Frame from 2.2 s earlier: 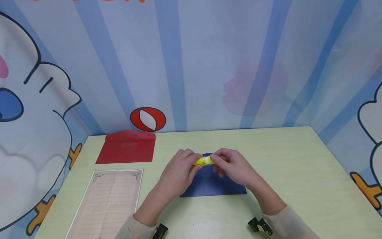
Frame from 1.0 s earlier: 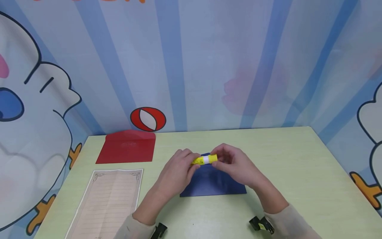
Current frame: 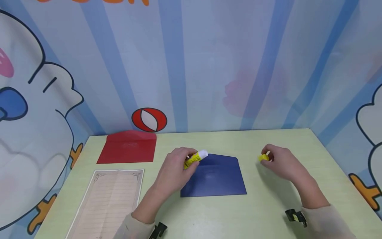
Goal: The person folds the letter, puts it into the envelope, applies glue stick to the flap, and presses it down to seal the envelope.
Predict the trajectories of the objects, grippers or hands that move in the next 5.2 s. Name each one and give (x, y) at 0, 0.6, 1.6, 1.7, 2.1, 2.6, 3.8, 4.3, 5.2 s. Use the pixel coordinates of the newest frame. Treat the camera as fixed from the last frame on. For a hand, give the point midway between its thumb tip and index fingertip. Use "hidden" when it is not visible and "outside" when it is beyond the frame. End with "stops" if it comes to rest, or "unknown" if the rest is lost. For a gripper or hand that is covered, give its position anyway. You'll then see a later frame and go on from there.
yellow glue stick: (196, 159) (195, 157) (193, 151) stops
yellow glue stick cap: (263, 158) (276, 165) stops
left hand: (197, 156) (196, 153) (192, 146) (192, 147) stops
right hand: (255, 156) (267, 162) (205, 155) (202, 155) stops

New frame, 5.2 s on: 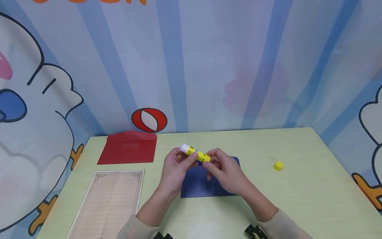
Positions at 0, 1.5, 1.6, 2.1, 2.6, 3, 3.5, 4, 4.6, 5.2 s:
yellow glue stick: (196, 153) (197, 154) (197, 154) (211, 146) (224, 153) (223, 162) (218, 165) (203, 170) (223, 167) (207, 166)
left hand: (193, 149) (195, 149) (195, 150) (196, 149) (192, 166) (191, 175) stops
right hand: (202, 159) (202, 156) (203, 156) (216, 145) (223, 146) (219, 156) (214, 160) (200, 164) (218, 161) (204, 160)

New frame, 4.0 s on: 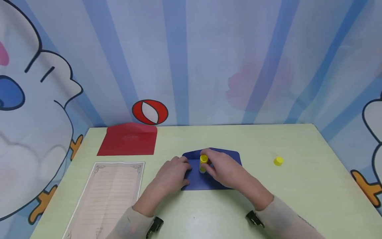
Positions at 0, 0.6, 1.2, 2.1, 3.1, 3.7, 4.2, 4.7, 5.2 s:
yellow glue stick: (204, 164) (223, 161) (208, 160) (224, 162) (204, 163) (222, 162) (215, 160) (208, 161) (213, 146)
right hand: (200, 158) (218, 156) (205, 155) (219, 155) (201, 156) (218, 155) (211, 154) (206, 155) (218, 141)

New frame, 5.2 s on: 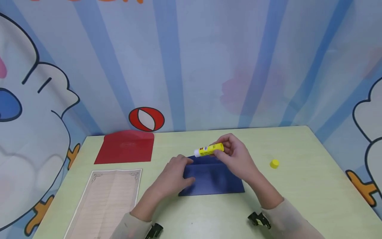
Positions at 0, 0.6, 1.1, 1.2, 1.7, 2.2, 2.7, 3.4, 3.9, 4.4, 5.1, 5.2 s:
yellow glue stick: (209, 150) (203, 143) (198, 144) (196, 143) stops
left hand: (193, 167) (201, 143) (196, 140) stops
right hand: (213, 145) (210, 143) (207, 144) (207, 144) (205, 146) (204, 148) stops

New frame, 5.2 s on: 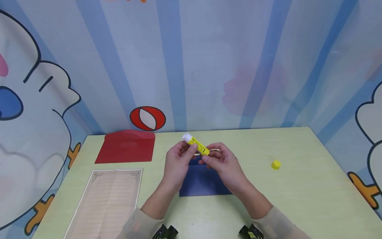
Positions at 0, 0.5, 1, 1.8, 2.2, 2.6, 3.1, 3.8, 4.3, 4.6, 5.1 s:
yellow glue stick: (196, 145) (191, 142) (187, 143) (186, 145) (187, 147) (187, 150) (192, 154) (194, 155) (195, 156) stops
yellow glue stick cap: (276, 165) (276, 165) (275, 164) (274, 163) (251, 154) (224, 145) (212, 147) (209, 151) (207, 153) stops
left hand: (195, 140) (191, 137) (187, 138) (186, 140) (188, 142) (191, 146) (196, 150) (198, 153) (199, 154) stops
right hand: (203, 150) (222, 144) (258, 148) (266, 159) (245, 151) (223, 144) (211, 146) (208, 150) (207, 151) (205, 152) (206, 155)

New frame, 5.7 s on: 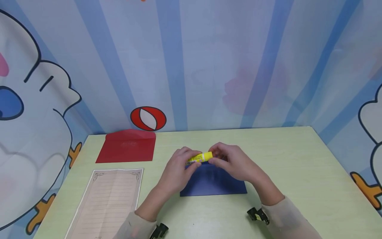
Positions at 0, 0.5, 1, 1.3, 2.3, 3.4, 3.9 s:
yellow glue stick: (196, 159) (196, 158) (197, 159) (197, 159) (196, 157) (210, 153) (237, 151)
yellow glue stick cap: (208, 156) (207, 155) (208, 157) (207, 157) (191, 145) (199, 145) (226, 142)
left hand: (200, 156) (200, 156) (201, 157) (201, 157) (196, 151) (195, 150) (192, 154)
right hand: (207, 155) (205, 154) (207, 156) (206, 156) (198, 157) (207, 153) (231, 151)

